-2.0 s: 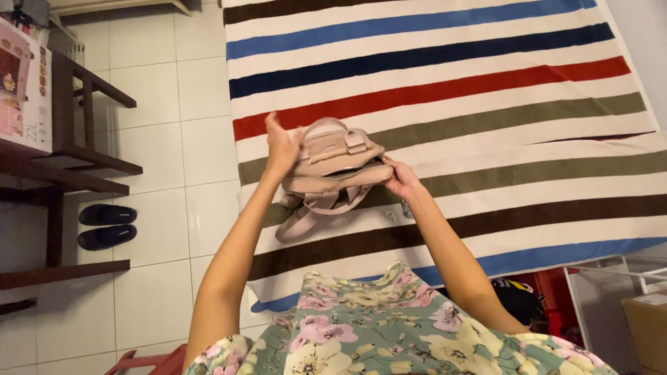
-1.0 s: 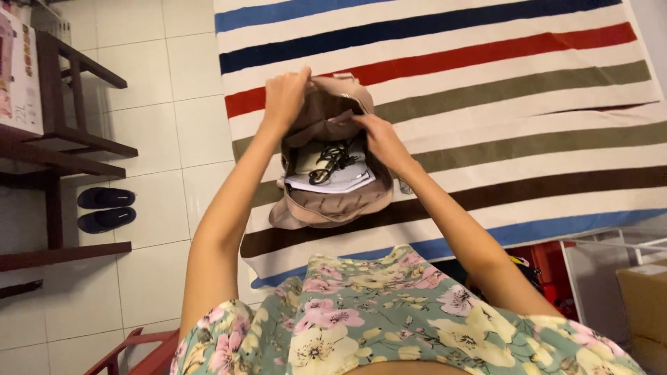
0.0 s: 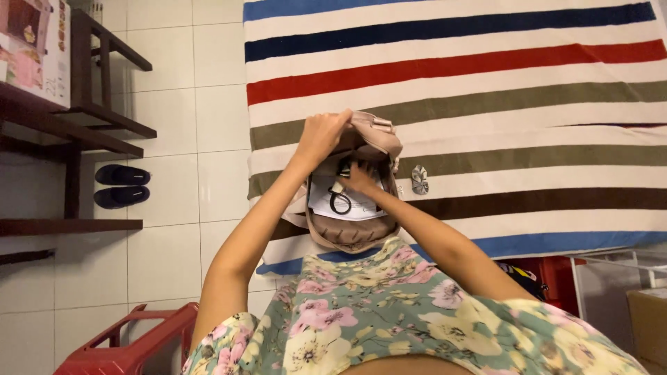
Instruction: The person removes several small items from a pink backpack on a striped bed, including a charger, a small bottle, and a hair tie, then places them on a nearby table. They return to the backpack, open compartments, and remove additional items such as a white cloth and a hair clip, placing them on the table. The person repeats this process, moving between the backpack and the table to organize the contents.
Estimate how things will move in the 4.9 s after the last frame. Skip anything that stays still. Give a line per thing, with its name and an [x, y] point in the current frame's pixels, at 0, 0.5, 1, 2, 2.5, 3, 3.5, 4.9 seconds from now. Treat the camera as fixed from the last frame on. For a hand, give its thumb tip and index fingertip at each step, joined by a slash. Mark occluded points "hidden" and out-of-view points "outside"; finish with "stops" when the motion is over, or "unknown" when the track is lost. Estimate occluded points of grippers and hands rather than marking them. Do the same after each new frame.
white hair straightener with black cord: [342, 187] [369, 195] [437, 307] outside outside outside outside outside
left hand: [348, 124]/[351, 117] [343, 130]/[344, 129] [345, 195]/[347, 185] [317, 283]/[326, 269] [109, 323]/[136, 296] outside outside outside
right hand: [336, 178]/[349, 166] [354, 192]/[363, 183] [437, 272]/[422, 224] [327, 304]/[327, 259] [132, 319]/[118, 275] outside outside outside

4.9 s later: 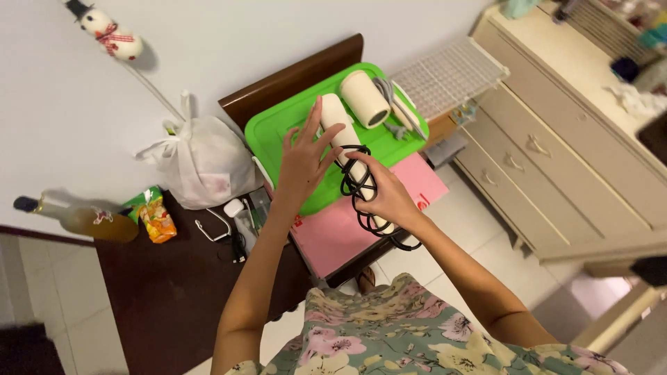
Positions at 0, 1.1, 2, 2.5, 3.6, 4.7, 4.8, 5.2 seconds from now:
white hair straightener with black cord: [354, 165] [345, 132] [343, 135] [332, 134] [356, 169] hidden hidden hidden
left hand: [345, 147]/[344, 127] [316, 117]/[311, 119] [301, 134]/[295, 135] [306, 147]/[306, 142] outside outside outside outside
right hand: [357, 205]/[348, 151] [351, 161]/[335, 123] [346, 160]/[333, 124] [337, 158]/[332, 119] outside outside outside unknown

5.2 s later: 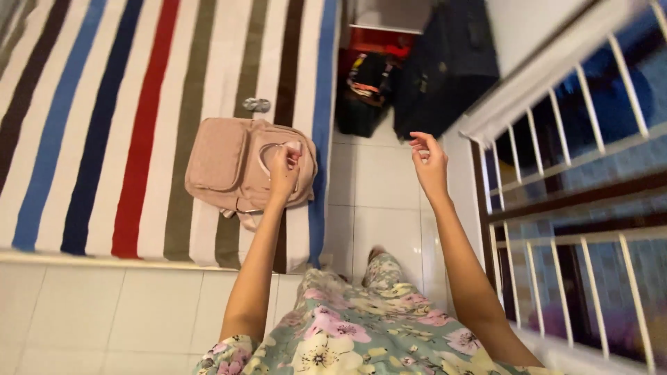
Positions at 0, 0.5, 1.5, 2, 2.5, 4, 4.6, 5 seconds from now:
grey patterned scrunchie: [256, 105] [256, 105] [253, 107] [249, 105] [297, 307] outside outside hidden
left hand: [296, 164]/[298, 153] [304, 164]/[295, 163] [281, 172]/[276, 170] [288, 182]/[281, 182] [305, 332]/[292, 337] outside outside outside
right hand: [415, 152]/[411, 135] [372, 96]/[362, 87] [269, 116]/[257, 112] [264, 110]/[262, 107] [307, 286]/[305, 293] outside outside outside

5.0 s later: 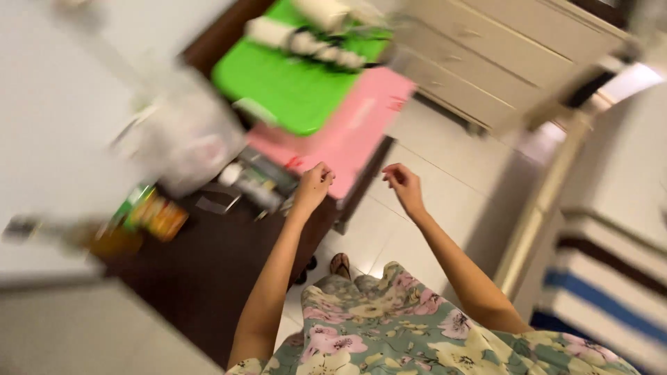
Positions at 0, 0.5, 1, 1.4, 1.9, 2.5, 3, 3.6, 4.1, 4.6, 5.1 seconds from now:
small pale hair clip: hidden hidden hidden hidden hidden hidden outside outside outside [508, 355] [559, 196]
left hand: [331, 172]/[332, 174] [547, 346]/[545, 343] outside outside outside outside outside outside outside [506, 351]/[505, 340] [531, 192]/[532, 182]
right hand: [387, 175]/[383, 170] outside outside outside outside outside outside outside outside [513, 366]/[513, 362] [563, 194]/[561, 197]

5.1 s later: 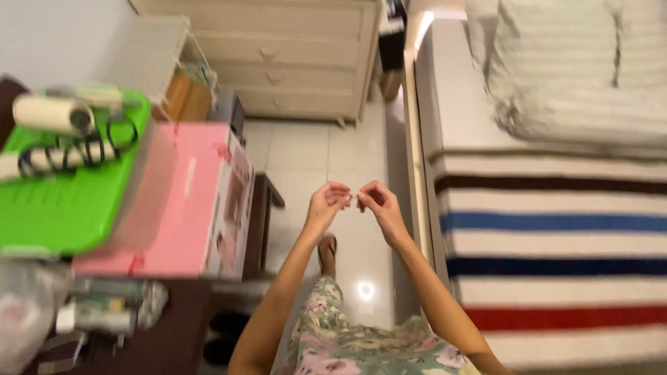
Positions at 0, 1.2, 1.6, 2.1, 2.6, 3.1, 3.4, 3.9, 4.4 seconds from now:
small pale hair clip: [357, 198] outside hidden hidden hidden hidden hidden hidden hidden
left hand: [350, 199]/[347, 188] outside outside outside outside outside outside outside outside
right hand: [359, 194]/[360, 197] outside outside outside outside outside outside outside outside

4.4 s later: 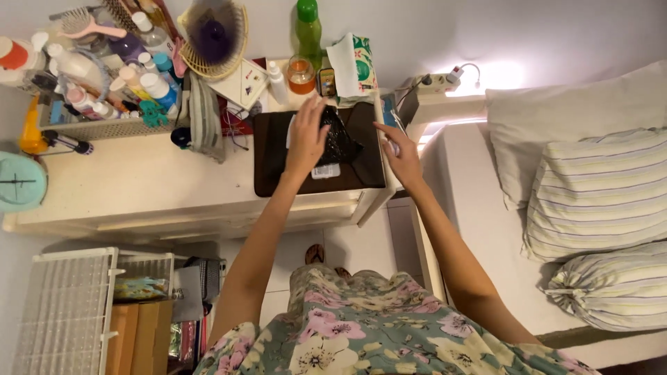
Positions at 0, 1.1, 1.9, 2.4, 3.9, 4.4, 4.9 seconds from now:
left hand: [327, 123]/[326, 96] outside outside outside outside outside outside
right hand: [384, 142]/[375, 124] outside outside outside outside outside outside

